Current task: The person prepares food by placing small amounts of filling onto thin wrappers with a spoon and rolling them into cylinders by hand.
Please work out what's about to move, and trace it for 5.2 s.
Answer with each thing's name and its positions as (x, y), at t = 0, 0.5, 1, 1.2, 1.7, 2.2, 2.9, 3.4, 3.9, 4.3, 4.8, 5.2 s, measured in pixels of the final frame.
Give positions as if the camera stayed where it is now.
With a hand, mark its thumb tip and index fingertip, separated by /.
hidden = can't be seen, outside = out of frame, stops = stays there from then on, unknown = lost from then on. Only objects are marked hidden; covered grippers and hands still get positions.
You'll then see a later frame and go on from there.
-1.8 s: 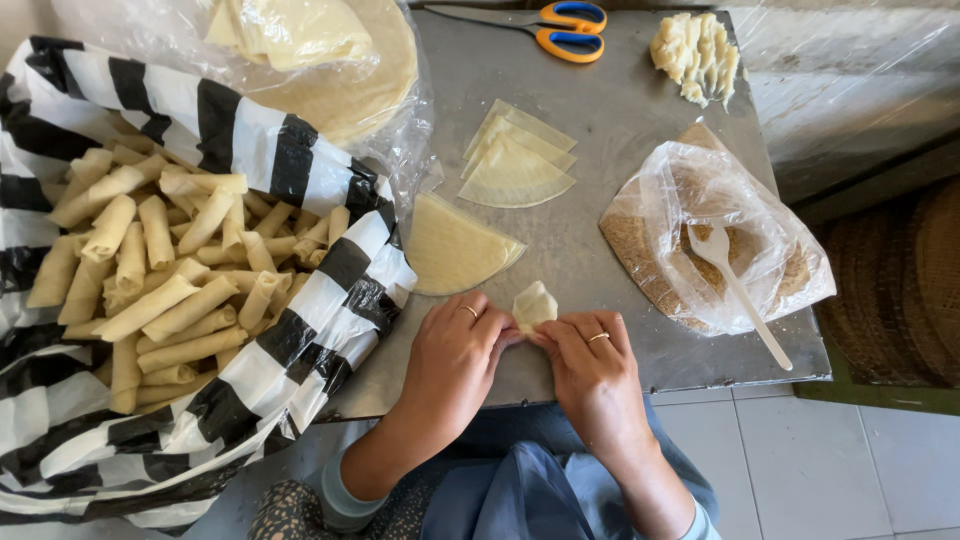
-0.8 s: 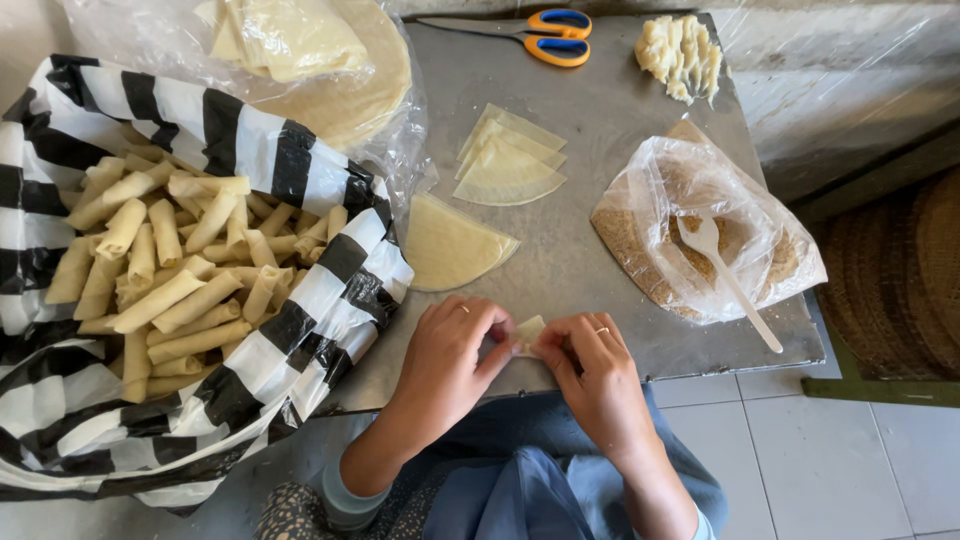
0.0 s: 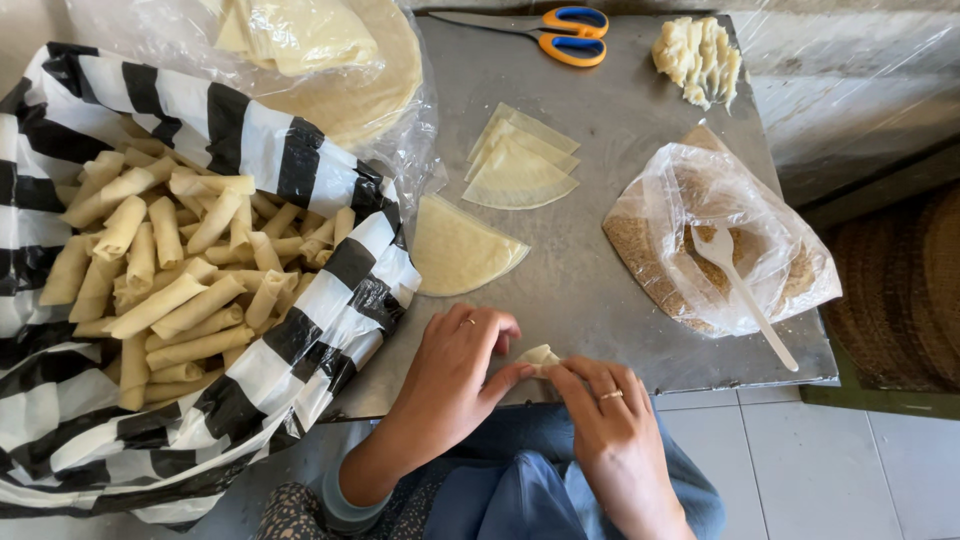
small rolled pastry wrapper: (538, 360) (546, 337) (438, 319) (139, 282) (199, 230) stops
thin wedge-shaped pastry wrapper: (518, 179) (518, 179) (518, 179) (518, 179) (518, 179) (518, 179) (518, 179) (518, 179) (519, 173) (553, 320) (552, 336) (552, 336)
thin wedge-shaped pastry wrapper: (526, 153) (526, 153) (526, 153) (526, 153) (526, 153) (526, 153) (526, 153) (526, 153) (526, 153) (526, 153) (524, 162) (552, 212)
pale yellow layered wrapper wedge: (459, 249) (459, 249) (459, 249) (459, 249) (447, 249) (447, 254) (478, 283) (438, 285) (430, 283) (446, 277) stops
left hand: (530, 369)/(513, 334) (530, 358)/(531, 314) (417, 336)/(416, 309) (180, 360)/(150, 279) (488, 376)/(480, 348) (474, 321)/(439, 260) (480, 334)/(447, 264) (470, 329)/(445, 261) (500, 358)/(490, 301) (516, 374)/(508, 328) (531, 401)/(506, 385) (525, 396)/(504, 382)
right hand: (578, 400)/(552, 362) (563, 357)/(566, 303) (544, 308)/(539, 289) (476, 284)/(474, 268) (464, 275)/(464, 265) (468, 287)/(466, 283) (475, 333)/(466, 320) (533, 215)/(530, 195) (538, 207)/(540, 197) (575, 373)/(557, 350) (543, 197)/(542, 181) (574, 245)/(572, 241)

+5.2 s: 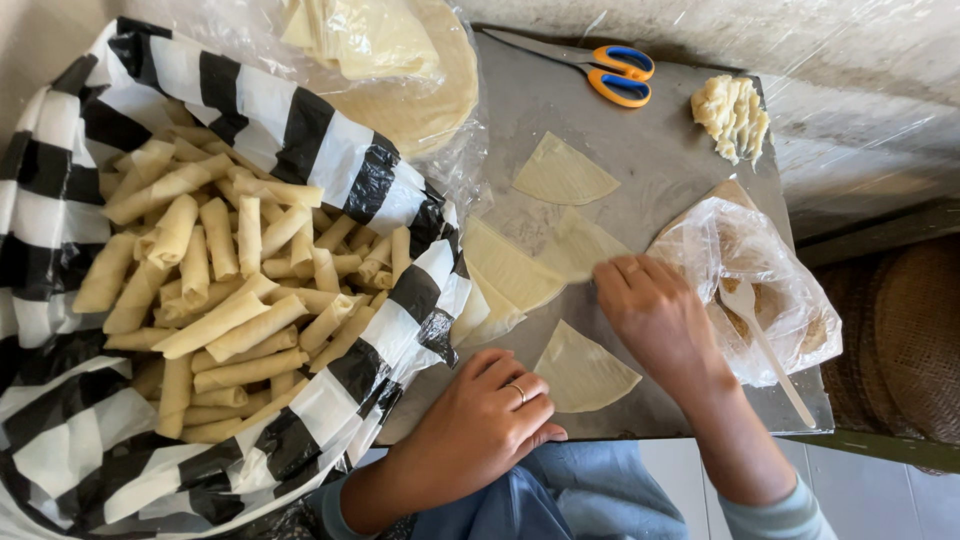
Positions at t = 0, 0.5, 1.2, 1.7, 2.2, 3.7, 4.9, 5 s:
thin wedge-shaped pastry wrapper: (582, 249) (588, 279) stops
white plastic spoon: (763, 342) (763, 342) (786, 323) (806, 353) (678, 392) (670, 313) (613, 204) (595, 203)
left hand: (561, 438)/(538, 421) (558, 437)/(547, 412) (553, 416)/(516, 384) (549, 403)/(521, 392) (550, 403)/(520, 393) (548, 402)/(517, 388) (536, 399)/(518, 381) (536, 399)/(517, 384)
right hand: (609, 286)/(609, 283) (794, 403)/(847, 418) (825, 333)/(789, 329) (882, 391)/(832, 375) (781, 435)/(742, 427) (741, 346)/(700, 332) (647, 234)/(631, 213) (631, 251)/(618, 223)

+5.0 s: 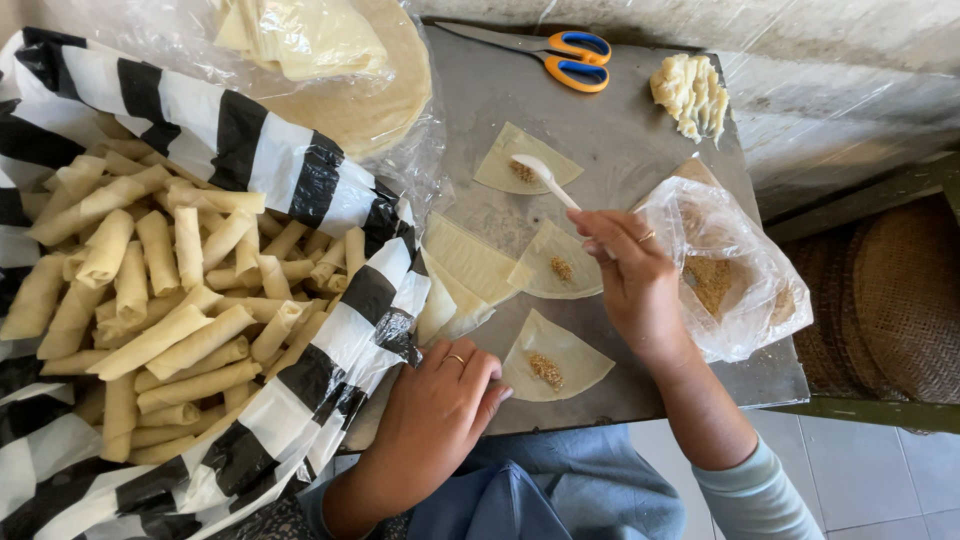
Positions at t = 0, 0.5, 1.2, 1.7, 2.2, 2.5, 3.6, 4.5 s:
thin wedge-shaped pastry wrapper: (550, 361) (550, 361) (550, 361) (562, 389) (571, 392) (572, 393) (570, 372) (571, 362)
white plastic spoon: (558, 191) (796, 340) (744, 329) stops
left hand: (509, 393)/(488, 379) (482, 384)/(490, 358) (529, 416)/(498, 392) (523, 426)/(518, 387) (534, 411)/(519, 397) (538, 416)/(525, 400) (544, 400)/(541, 392) (550, 385)/(541, 378)
right hand: (596, 238)/(580, 210) (880, 376)/(840, 364) (600, 368)/(621, 357) (604, 398)/(625, 383) (609, 398)/(629, 380) (607, 399)/(630, 380) (582, 427)/(575, 398) (576, 386)/(579, 377)

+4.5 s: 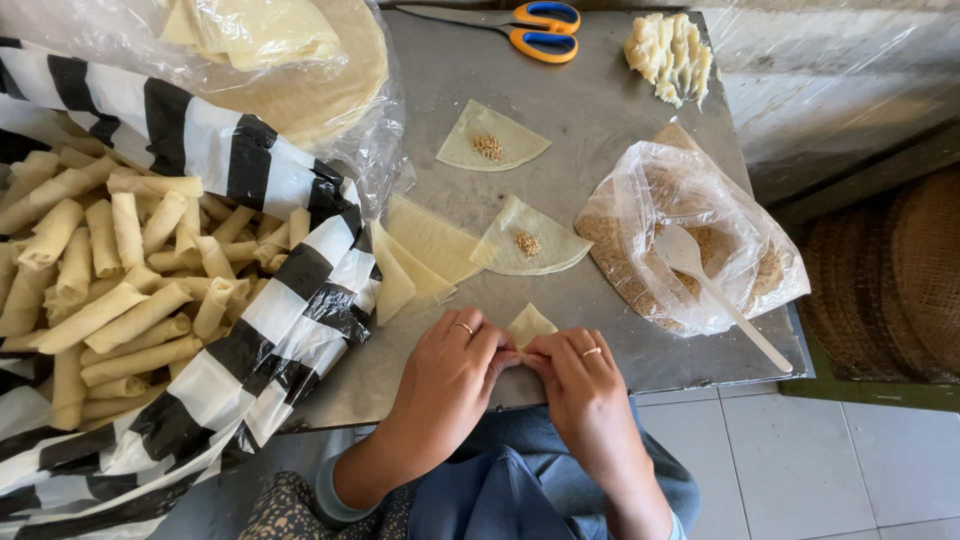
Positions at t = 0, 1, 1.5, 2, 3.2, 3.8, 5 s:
thin wedge-shaped pastry wrapper: (530, 333) (527, 348) (518, 328) (529, 304) (92, 163) stops
thin wedge-shaped pastry wrapper: (528, 240) (528, 240) (528, 240) (528, 240) (536, 294) (551, 337) (540, 316)
left hand: (510, 357)/(499, 349) (515, 367)/(504, 359) (503, 340)/(496, 299) (498, 344)/(484, 299) (508, 352)/(483, 298) (521, 355)/(494, 348) (536, 372)/(516, 349)
right hand: (536, 357)/(537, 347) (545, 362)/(551, 353) (575, 356)/(539, 299) (544, 319)/(542, 291) (541, 334)/(547, 324) (594, 345)/(613, 338) (555, 347)/(554, 338)

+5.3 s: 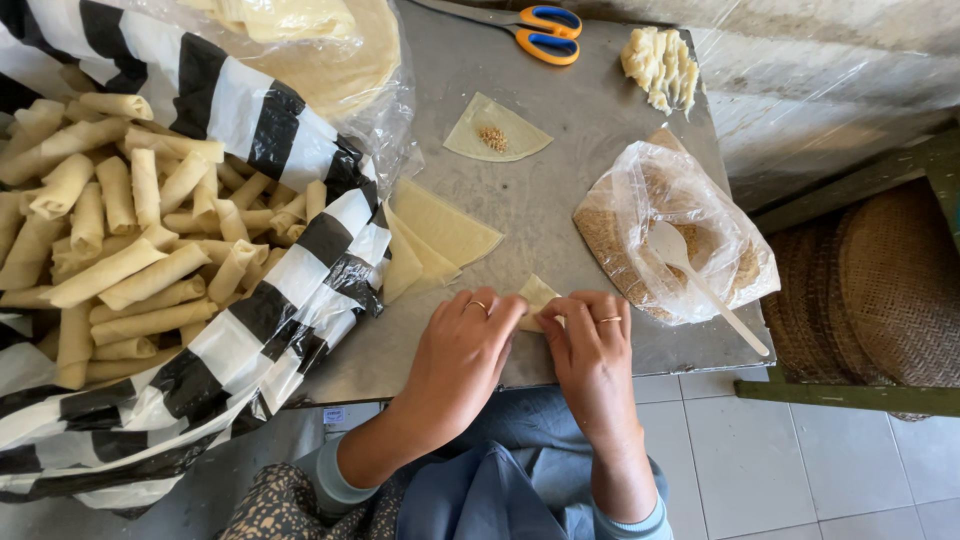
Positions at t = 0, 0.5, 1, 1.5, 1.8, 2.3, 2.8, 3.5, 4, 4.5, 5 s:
thin wedge-shaped pastry wrapper: (535, 301) (530, 307) (532, 316) (530, 324) (530, 323) (522, 299) (542, 297) (94, 171) stops
left hand: (507, 333)/(516, 311) (519, 334)/(512, 329) (517, 336)/(515, 327) (517, 340)/(508, 334) (515, 331)/(504, 325) (512, 331)/(504, 281) (516, 335)/(504, 293) (521, 355)/(512, 313) (529, 358)/(521, 320) stops
right hand: (545, 316)/(553, 306) (545, 327)/(544, 317) (541, 337)/(548, 325) (540, 339)/(549, 330) (549, 336)/(548, 325) (560, 313)/(531, 260) (528, 292)/(531, 259) (515, 156)/(517, 138) (541, 140)/(555, 128) (545, 139)/(552, 139) (537, 133)/(547, 119)

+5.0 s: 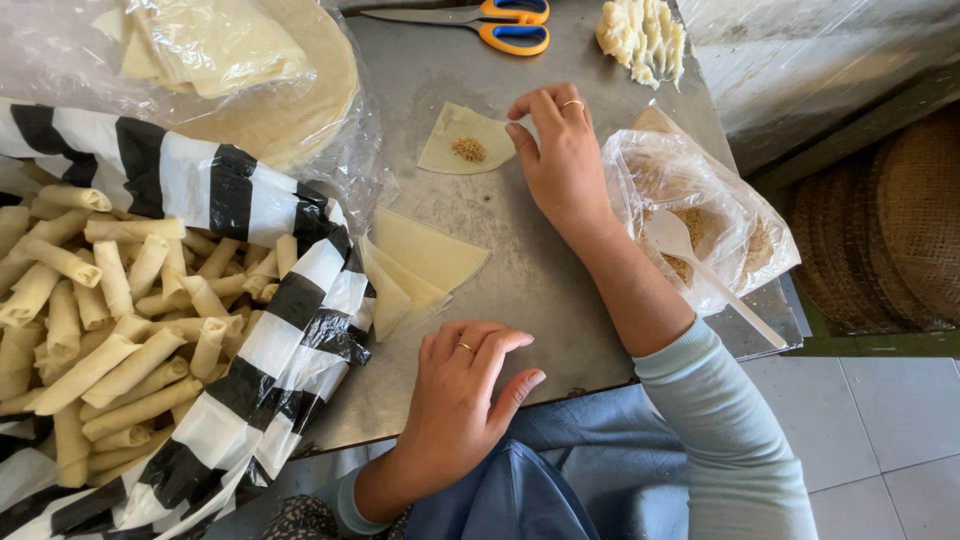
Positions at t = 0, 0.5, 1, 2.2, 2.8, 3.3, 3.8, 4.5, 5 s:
thin wedge-shaped pastry wrapper: (466, 144) (452, 137) (467, 126) (455, 149) (468, 154) (506, 204) (590, 316) (616, 340) (620, 360)
left hand: (538, 375)/(523, 337) (540, 381)/(531, 344) (536, 377)/(527, 340) (537, 378)/(527, 344) (540, 381)/(528, 348) (547, 379)/(533, 347) (543, 370)/(520, 331) (573, 345)/(561, 339) (573, 349)/(563, 342)
right hand: (512, 129)/(520, 113) (465, 170)/(458, 160) (469, 156)/(473, 156) (464, 186)/(470, 166) (516, 143)/(531, 132) (555, 219)/(559, 201) (639, 349)/(640, 323) (661, 352)/(677, 332) (658, 381)/(683, 360)

